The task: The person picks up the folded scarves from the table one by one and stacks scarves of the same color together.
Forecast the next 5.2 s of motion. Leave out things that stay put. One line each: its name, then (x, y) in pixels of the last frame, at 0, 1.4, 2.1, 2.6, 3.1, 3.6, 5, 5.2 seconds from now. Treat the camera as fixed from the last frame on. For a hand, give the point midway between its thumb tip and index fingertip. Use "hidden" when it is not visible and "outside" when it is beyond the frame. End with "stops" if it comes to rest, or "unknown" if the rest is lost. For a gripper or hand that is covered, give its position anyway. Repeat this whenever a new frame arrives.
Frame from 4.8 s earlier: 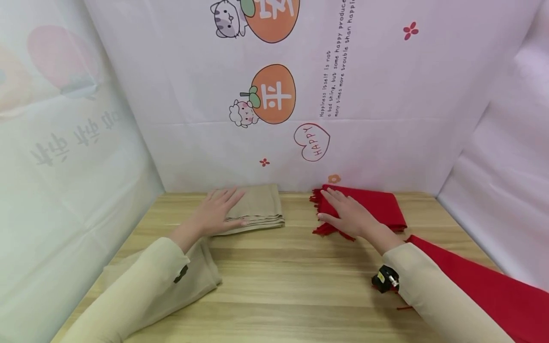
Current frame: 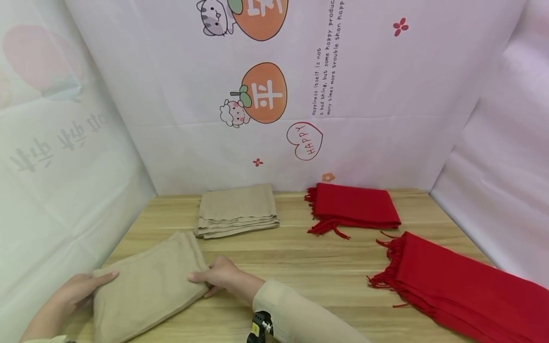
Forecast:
folded beige scarf with smooth edge: (152, 285) (149, 285) (158, 280) (168, 274) (183, 268) (201, 265) (230, 268) (231, 270)
left hand: (117, 281) (117, 269) (126, 262) (137, 257) (156, 247) (176, 241) (207, 242) (208, 243)
right hand: (200, 280) (197, 277) (204, 272) (212, 272) (229, 268) (246, 268) (266, 277) (267, 280)

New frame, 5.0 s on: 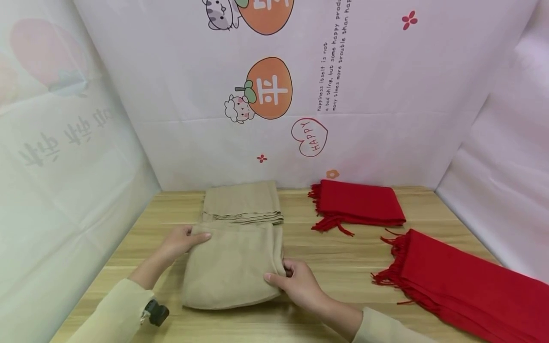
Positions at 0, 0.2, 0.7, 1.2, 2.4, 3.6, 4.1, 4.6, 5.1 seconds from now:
left hand: (212, 238) (212, 239) (216, 237) (216, 239) (214, 242) (210, 243) (204, 237) (198, 221) (200, 213)
right hand: (271, 273) (271, 276) (271, 281) (275, 288) (279, 293) (287, 286) (294, 269) (296, 233) (290, 214)

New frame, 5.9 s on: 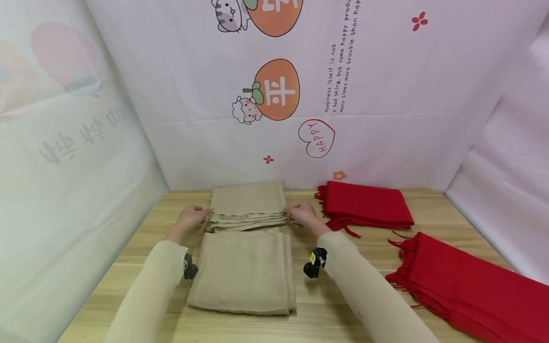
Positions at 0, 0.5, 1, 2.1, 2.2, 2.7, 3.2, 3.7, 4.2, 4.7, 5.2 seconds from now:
left hand: (212, 209) (216, 214) (218, 217) (227, 216) (227, 216) (226, 216) (225, 214) (224, 209) (223, 206) (221, 200) (219, 197)
right hand: (292, 209) (287, 209) (286, 210) (282, 211) (282, 211) (283, 211) (283, 211) (283, 210) (281, 207) (279, 203) (278, 200)

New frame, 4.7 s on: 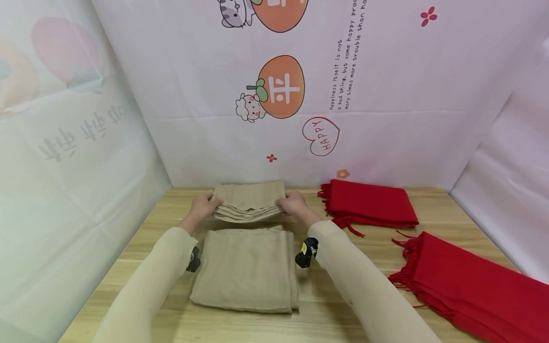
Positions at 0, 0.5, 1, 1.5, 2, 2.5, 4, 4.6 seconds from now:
folded beige scarf with layered edges: (249, 201) (247, 201) (246, 202) (246, 201) (244, 201) (245, 202) (248, 215) (248, 226)
left hand: (224, 199) (222, 195) (223, 195) (218, 199) (214, 200) (214, 202) (214, 216) (214, 226)
right hand: (283, 202) (282, 199) (279, 195) (280, 194) (280, 194) (281, 196) (288, 213) (289, 228)

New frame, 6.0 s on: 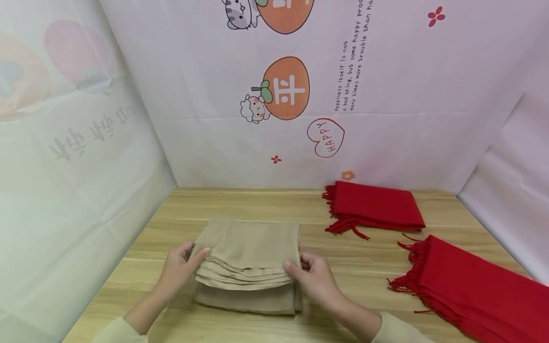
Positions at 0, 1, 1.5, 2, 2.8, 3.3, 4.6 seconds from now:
left hand: (214, 249) (210, 262) (211, 265) (212, 266) (210, 264) (203, 262) (297, 227)
right hand: (290, 262) (291, 278) (292, 282) (292, 283) (293, 282) (301, 282) (374, 244)

